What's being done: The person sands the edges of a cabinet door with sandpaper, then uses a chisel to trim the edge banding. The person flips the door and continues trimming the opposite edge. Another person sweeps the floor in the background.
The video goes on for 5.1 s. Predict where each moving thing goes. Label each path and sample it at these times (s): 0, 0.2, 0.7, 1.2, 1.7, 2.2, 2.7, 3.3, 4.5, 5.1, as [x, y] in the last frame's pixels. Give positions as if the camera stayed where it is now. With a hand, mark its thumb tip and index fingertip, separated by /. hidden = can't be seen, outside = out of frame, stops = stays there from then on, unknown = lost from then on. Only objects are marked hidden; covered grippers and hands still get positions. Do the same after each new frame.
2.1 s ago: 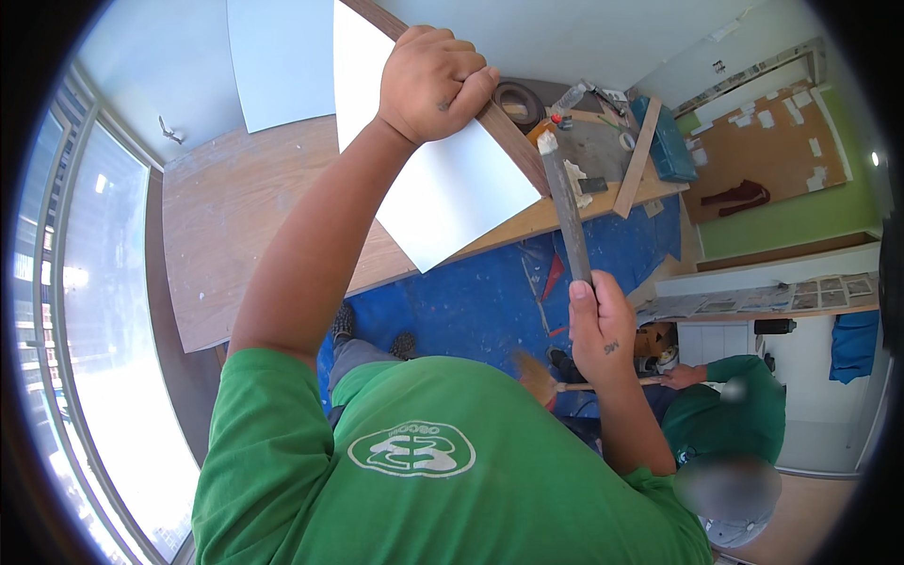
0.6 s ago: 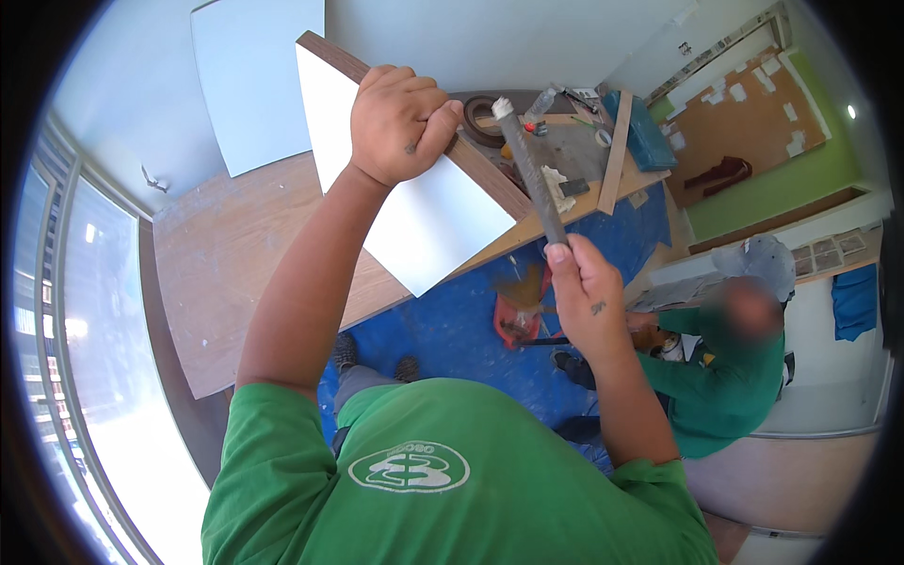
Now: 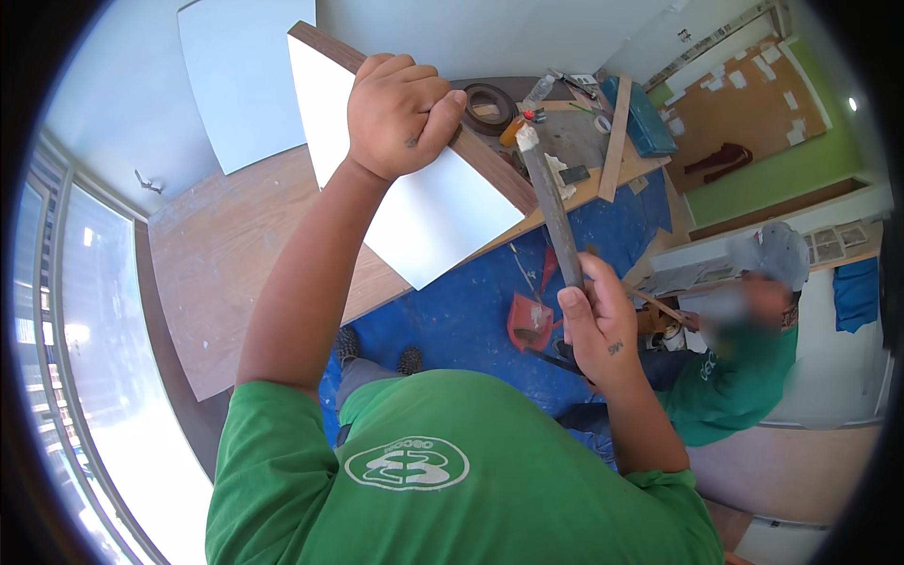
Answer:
white and brown cabinet door with wood-grain edge: [407, 169] [409, 161] [404, 164] [404, 166] [412, 161] [411, 161] [417, 158] [419, 147] [468, 212] [462, 224]
flat metal file with black handle: [569, 263] [575, 268] [564, 264] [560, 245] [579, 255] [575, 276] [572, 225] [617, 272] [599, 294] [587, 323]
left hand: [455, 96]/[429, 114] [458, 84]/[433, 102] [459, 86]/[437, 104] [459, 86]/[436, 105] [464, 85]/[442, 105] [467, 86]/[444, 106] [471, 83]/[445, 103] [549, 196]/[534, 166] [508, 160]/[479, 165] [478, 190]/[492, 160]
right hand: [564, 281]/[563, 284] [564, 279]/[565, 250] [558, 272]/[561, 224] [560, 267]/[562, 217] [570, 270]/[574, 218] [569, 272]/[575, 221] [572, 240]/[579, 188] [611, 277]/[625, 240] [591, 295]/[585, 289] [590, 294]/[580, 301]

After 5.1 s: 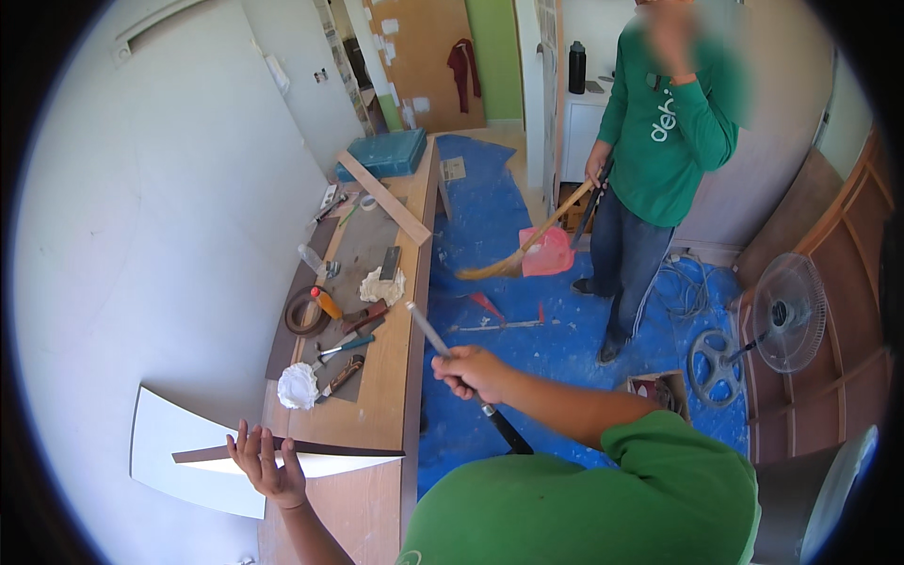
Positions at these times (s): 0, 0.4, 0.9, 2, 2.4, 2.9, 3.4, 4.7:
white and brown cabinet door with wood-grain edge: [299, 462] [280, 464] [257, 474] stops
flat metal file with black handle: [460, 373] [490, 386] [437, 389] [347, 436] [347, 434] [354, 433] [329, 425] [366, 426]
left hand: [285, 440]/[267, 427] [286, 451]/[276, 437] [251, 419]/[246, 413] [240, 406]/[241, 401] [239, 404]/[244, 400] [237, 404]/[249, 406] [235, 405]/[247, 412] [258, 412]/[252, 422]
right hand: [432, 362]/[438, 371] [469, 372]/[468, 372] [414, 389]/[423, 392] [328, 439]/[357, 439] [327, 437]/[359, 436] [327, 428]/[358, 431] [317, 429]/[350, 435] [337, 404]/[363, 426]

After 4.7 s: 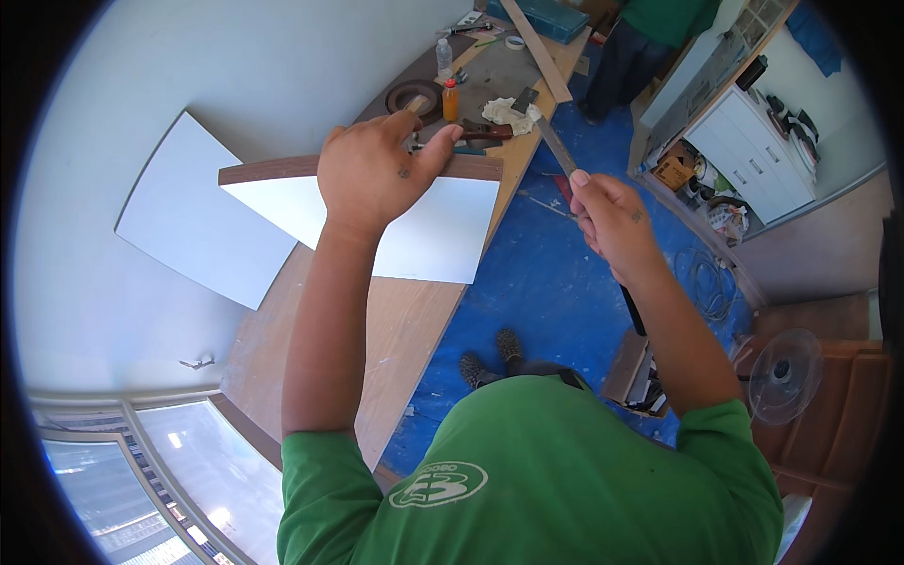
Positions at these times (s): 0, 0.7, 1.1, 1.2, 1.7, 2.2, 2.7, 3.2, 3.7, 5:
flat metal file with black handle: [593, 209] [605, 237] [574, 241] [570, 241] [557, 227] [563, 193] [564, 221] [558, 213] [596, 216] [570, 242]
left hand: [453, 132]/[414, 146] [508, 179]/[467, 167] [508, 193]/[457, 166] [504, 195]/[452, 168] [508, 204]/[453, 170] [502, 206]/[456, 167] [515, 206]/[456, 110] [515, 207]/[452, 99] [518, 181]/[452, 169] [513, 199]/[454, 173]
right hand: [576, 170]/[578, 209] [593, 223]/[584, 181] [568, 246]/[552, 200] [564, 251]/[546, 205] [555, 232]/[531, 185] [561, 210]/[540, 164] [555, 223]/[532, 178] [547, 205]/[527, 158] [580, 208]/[575, 163] [555, 240]/[544, 195]

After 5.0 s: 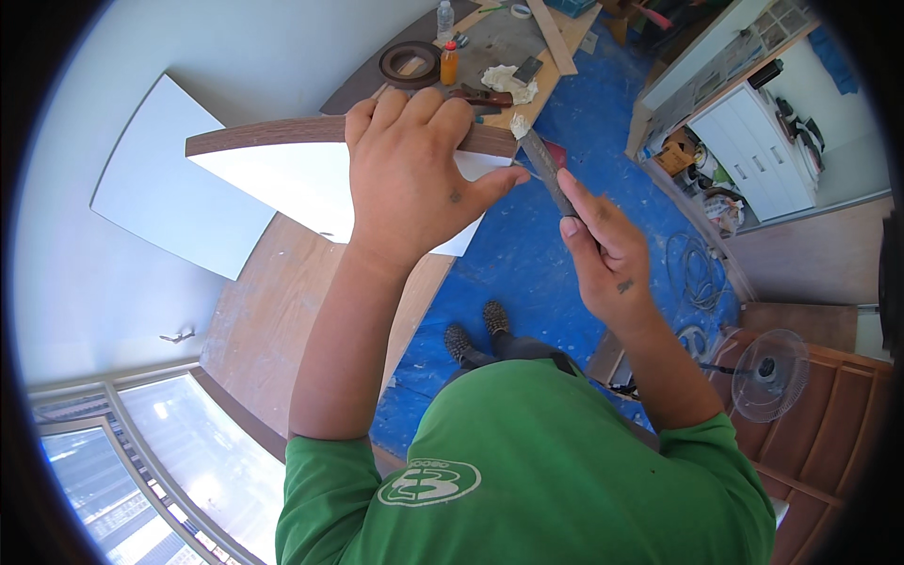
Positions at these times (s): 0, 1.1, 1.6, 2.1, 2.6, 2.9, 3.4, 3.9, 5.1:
flat metal file with black handle: [582, 229] [608, 224] [611, 221] [612, 229] [586, 198] [590, 230] [576, 215] [575, 223] [571, 194]
left hand: [523, 175]/[457, 140] [485, 151]/[495, 151] [501, 143]/[481, 161] [516, 185]/[492, 162] [504, 199]/[447, 148] [523, 195]/[455, 101] [520, 191]/[463, 87] [516, 190]/[455, 88] [522, 193]/[456, 95]
right hand: [565, 224]/[558, 173] [593, 217]/[597, 166] [596, 216]/[603, 160] [612, 168]/[586, 183] [572, 163]/[555, 185] [560, 193]/[564, 217] [539, 176]/[550, 209] [540, 172]/[545, 206] [543, 149]/[551, 189]

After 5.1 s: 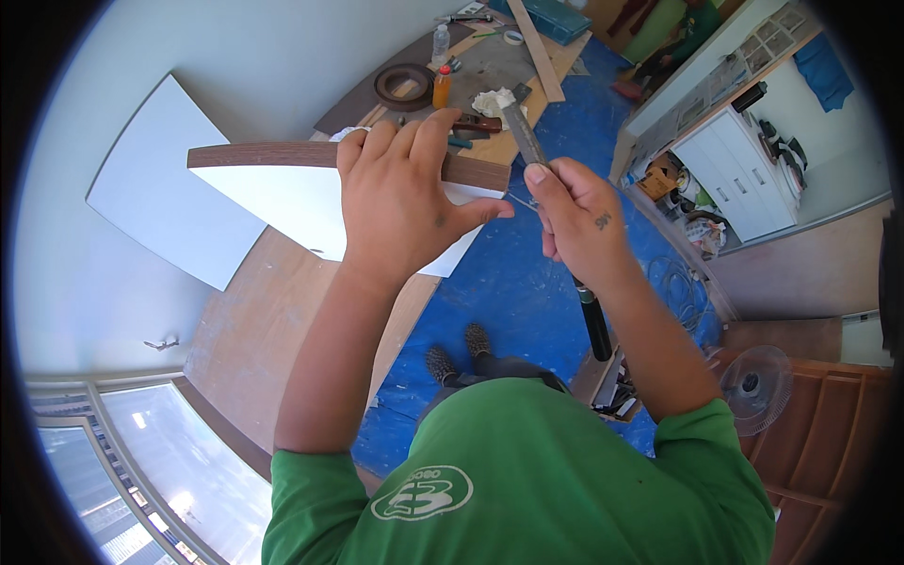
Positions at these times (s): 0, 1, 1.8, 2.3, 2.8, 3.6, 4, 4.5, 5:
white and brown cabinet door with wood-grain edge: [353, 203] [351, 205] [363, 203] [363, 204] [329, 200] [385, 196] [389, 185] [393, 176] [343, 192]
flat metal file with black handle: [557, 215] [546, 237] [597, 200] [613, 227] [593, 292] [635, 303] [641, 285] [576, 264] [521, 189]
left hand: [511, 213]/[455, 120] [479, 213]/[442, 168] [475, 214]/[436, 174] [499, 196]/[434, 177] [532, 183]/[521, 148] [489, 189]/[485, 175] [497, 164]/[481, 172] [500, 169]/[493, 174] [507, 118]/[458, 133]
right hand: [533, 172]/[539, 210] [518, 205]/[512, 234] [518, 164]/[513, 199] [545, 168]/[538, 206] [599, 234]/[587, 247] [601, 276]/[586, 278] [579, 283]/[573, 297] [533, 296]/[541, 305] [519, 212]/[526, 217]

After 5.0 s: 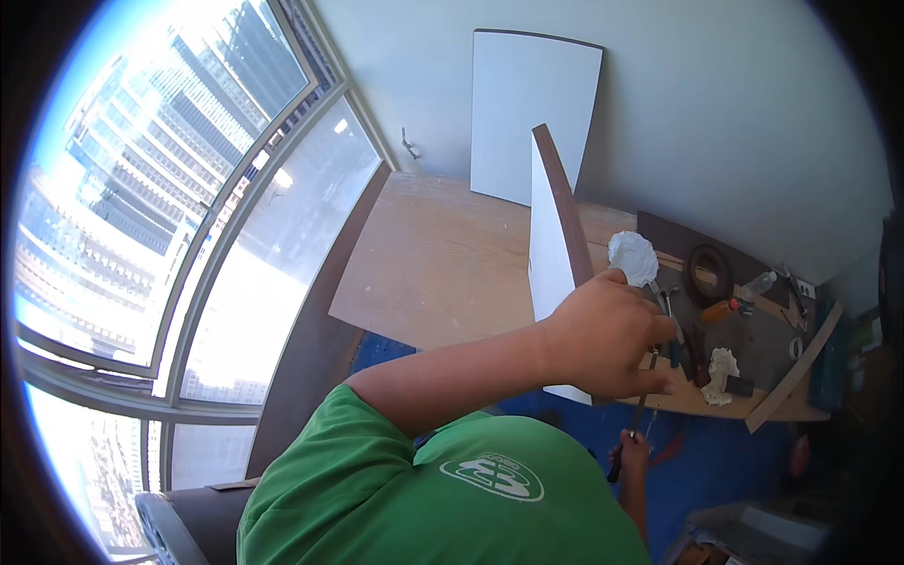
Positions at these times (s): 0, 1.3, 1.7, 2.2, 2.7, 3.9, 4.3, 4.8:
white and brown cabinet door with wood-grain edge: [558, 268] [621, 324] [619, 336] [612, 335] [632, 346] stops
flat metal file with black handle: [636, 424] [648, 381] [657, 359] [669, 356] [667, 366] stops
left hand: [668, 380]/[644, 343] [624, 343]/[619, 293] [620, 324]/[610, 283] [615, 320]/[598, 278] [641, 317]/[629, 282] [652, 318]/[644, 282] stops
right hand: [624, 432]/[621, 440] [626, 392]/[629, 387] [632, 368]/[635, 362] [644, 360]/[646, 357] [562, 506]/[566, 501] [813, 346]/[811, 347] [700, 375]/[695, 385] [572, 475]/[553, 477]

